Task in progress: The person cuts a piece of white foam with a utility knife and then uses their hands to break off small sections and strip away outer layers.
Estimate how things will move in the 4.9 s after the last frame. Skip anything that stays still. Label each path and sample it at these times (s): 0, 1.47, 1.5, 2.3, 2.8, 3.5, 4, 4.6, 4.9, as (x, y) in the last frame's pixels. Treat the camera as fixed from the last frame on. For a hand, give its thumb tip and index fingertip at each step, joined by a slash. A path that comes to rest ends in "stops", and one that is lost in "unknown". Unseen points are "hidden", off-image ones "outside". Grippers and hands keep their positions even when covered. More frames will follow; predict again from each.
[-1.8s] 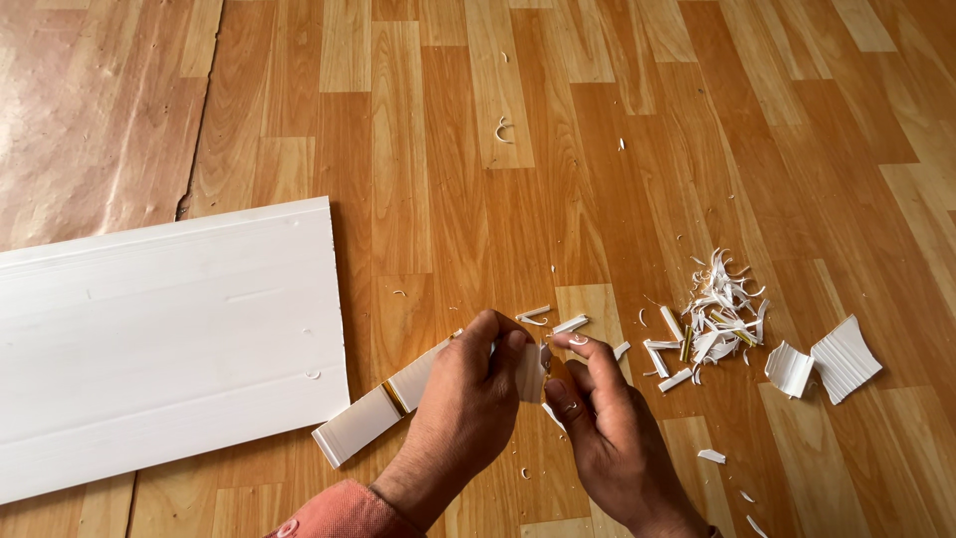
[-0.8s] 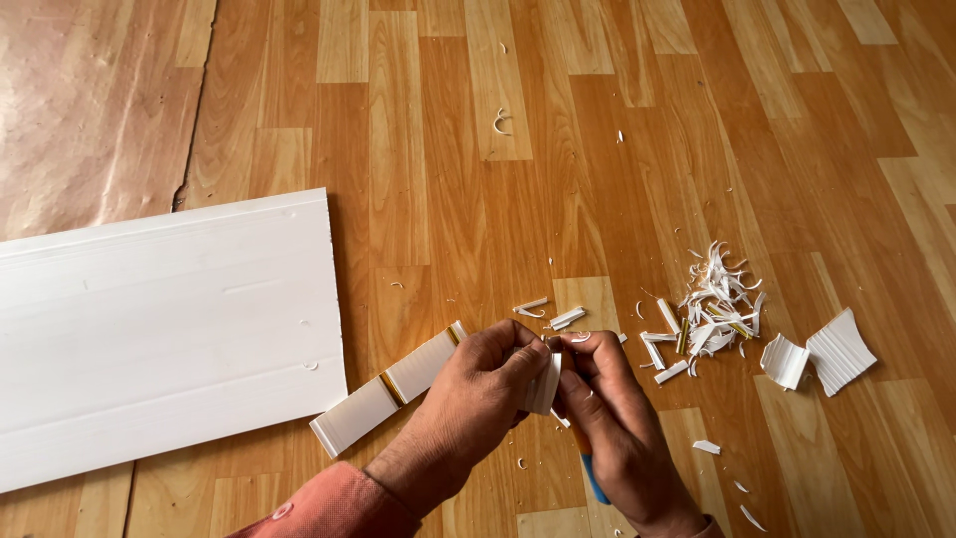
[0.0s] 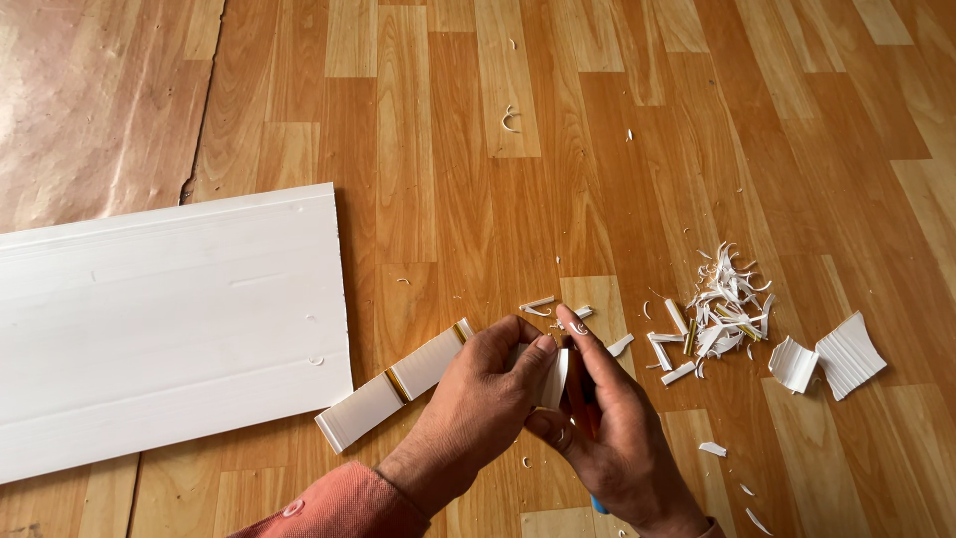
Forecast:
orange and blue utility knife: (581, 407) (581, 393) (581, 393) (565, 382) (553, 371) stops
right hand: (528, 417)/(563, 307) (535, 395)/(570, 362) (536, 394)/(569, 365) (503, 423)/(552, 341) (539, 395)/(552, 340) (541, 388)/(552, 398) (532, 398)/(552, 350) (521, 400)/(550, 348) (521, 404)/(546, 350)

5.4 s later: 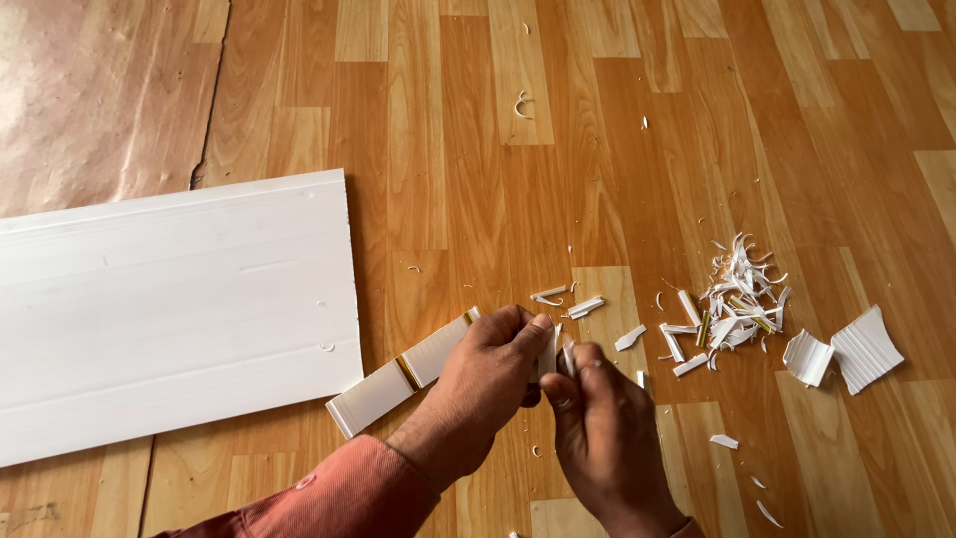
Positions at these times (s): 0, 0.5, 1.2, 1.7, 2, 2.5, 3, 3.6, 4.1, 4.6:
small white foam piece: (545, 356) (549, 357) (545, 360) (554, 342) (554, 355) (538, 352) (528, 338) (531, 326) (548, 334) (558, 349)
orange and blue utility knife: (569, 363) (567, 357) (564, 371) (573, 353) (573, 353) (559, 370) (560, 389) (590, 340) (568, 354) (575, 369)
left hand: (544, 312)/(549, 354) (539, 319)/(554, 352) (537, 325)/(548, 360) (537, 315)/(553, 335) (543, 325)/(545, 356) (533, 323)/(538, 360) (522, 304)/(534, 340) (546, 320)/(528, 319) (524, 303)/(530, 319) (550, 317)/(553, 332)
right hand: (548, 369)/(569, 376) (548, 379)/(565, 321) (545, 382)/(553, 344) (545, 374)/(569, 338) (547, 381)/(575, 335) (538, 378)/(555, 351) (531, 384)/(564, 385) (587, 342)/(571, 321) (551, 379)/(569, 305) (566, 380)/(566, 306)

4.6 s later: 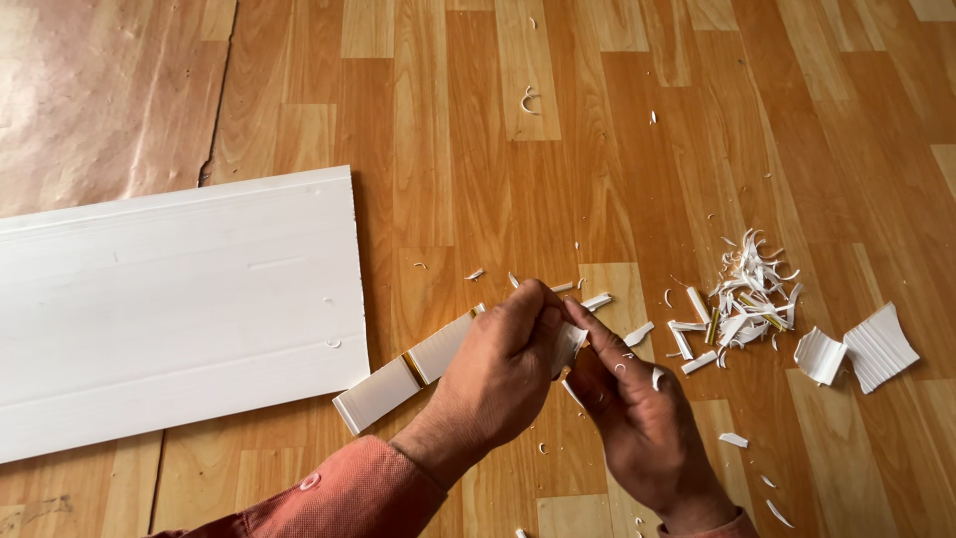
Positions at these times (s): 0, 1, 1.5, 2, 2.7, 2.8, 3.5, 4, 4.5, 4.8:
small white foam piece: (568, 347) (577, 372) (574, 344) (563, 350) (565, 353) (571, 366) (562, 356) (563, 345) (564, 348) (589, 369)
orange and blue utility knife: (586, 366) (596, 356) (593, 364) (581, 371) (584, 368) (588, 357) (581, 361) (580, 372) (583, 369) (618, 421)
left hand: (560, 314)/(563, 330) (575, 334)/(573, 341) (569, 318)/(563, 334) (557, 315)/(561, 341) (560, 324)/(555, 349) (561, 333)/(564, 352) (563, 327)/(551, 352) (555, 310)/(550, 334) (562, 320)/(553, 339) (583, 333)/(584, 341)
right hand: (576, 377)/(576, 303) (581, 376)/(576, 306) (575, 389)/(576, 298) (564, 398)/(566, 306) (574, 376)/(562, 316) (578, 370)/(560, 321) (573, 370)/(555, 313) (573, 395)/(563, 311) (574, 375)/(551, 322) (615, 351)/(579, 319)

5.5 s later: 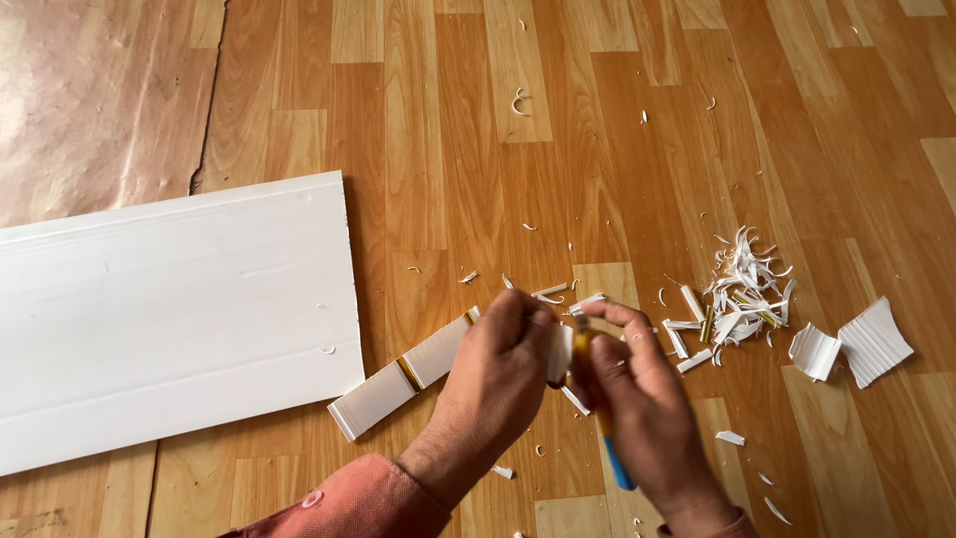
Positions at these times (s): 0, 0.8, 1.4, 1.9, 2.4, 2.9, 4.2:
orange and blue utility knife: (599, 403) (576, 357) (569, 337) (580, 356) (579, 362) (576, 333) (576, 348)
left hand: (547, 316)/(546, 334) (543, 308)/(564, 344) (546, 309)/(548, 355) (554, 304)/(562, 350) (557, 304)/(565, 353) (548, 307)/(543, 338) (550, 317)/(543, 352)
right hand: (602, 345)/(584, 316) (557, 374)/(557, 304) (552, 376)/(579, 281) (553, 366)/(569, 291) (561, 368)/(602, 285) (545, 402)/(608, 287) (543, 396)/(567, 300)

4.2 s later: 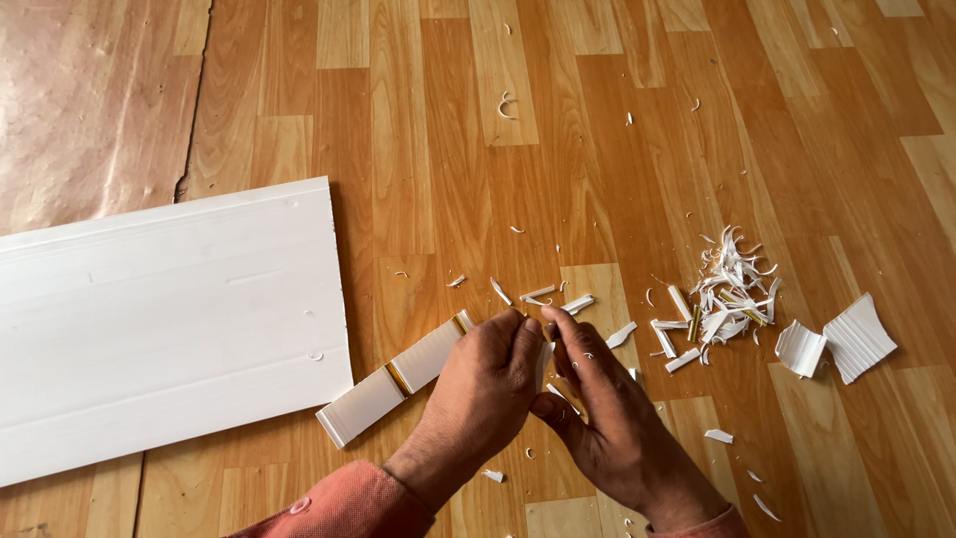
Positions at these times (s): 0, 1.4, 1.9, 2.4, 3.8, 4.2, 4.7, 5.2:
small white foam piece: (541, 363) hidden hidden hidden (536, 340) (538, 340) (538, 341) (548, 339)

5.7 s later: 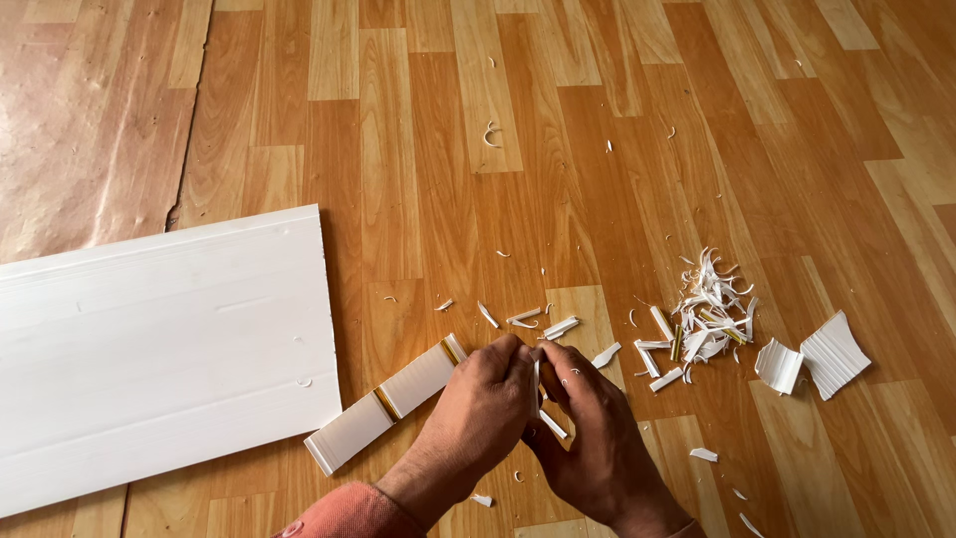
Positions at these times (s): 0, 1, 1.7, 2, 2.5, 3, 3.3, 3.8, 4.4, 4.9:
orange and blue utility knife: (550, 380) (563, 410) (558, 375) (555, 374) (553, 387) (559, 372) (551, 377) (549, 388) (543, 374) (538, 389)
left hand: (530, 347)/(527, 390) (532, 330)/(537, 366) (534, 345)/(539, 356) (529, 346)/(534, 363) (533, 346)/(536, 360) (530, 346)/(532, 358) (527, 349)/(530, 362) (528, 344)/(534, 360) (519, 345)/(523, 360) (522, 345)/(522, 359)
right hand: (521, 419)/(542, 340) (544, 395)/(556, 401) (521, 404)/(551, 338) (533, 398)/(546, 362) (534, 394)/(538, 375) (518, 389)/(551, 363) (527, 398)/(551, 364) (518, 394)/(542, 395) (515, 400)/(550, 360) (526, 398)/(542, 375)

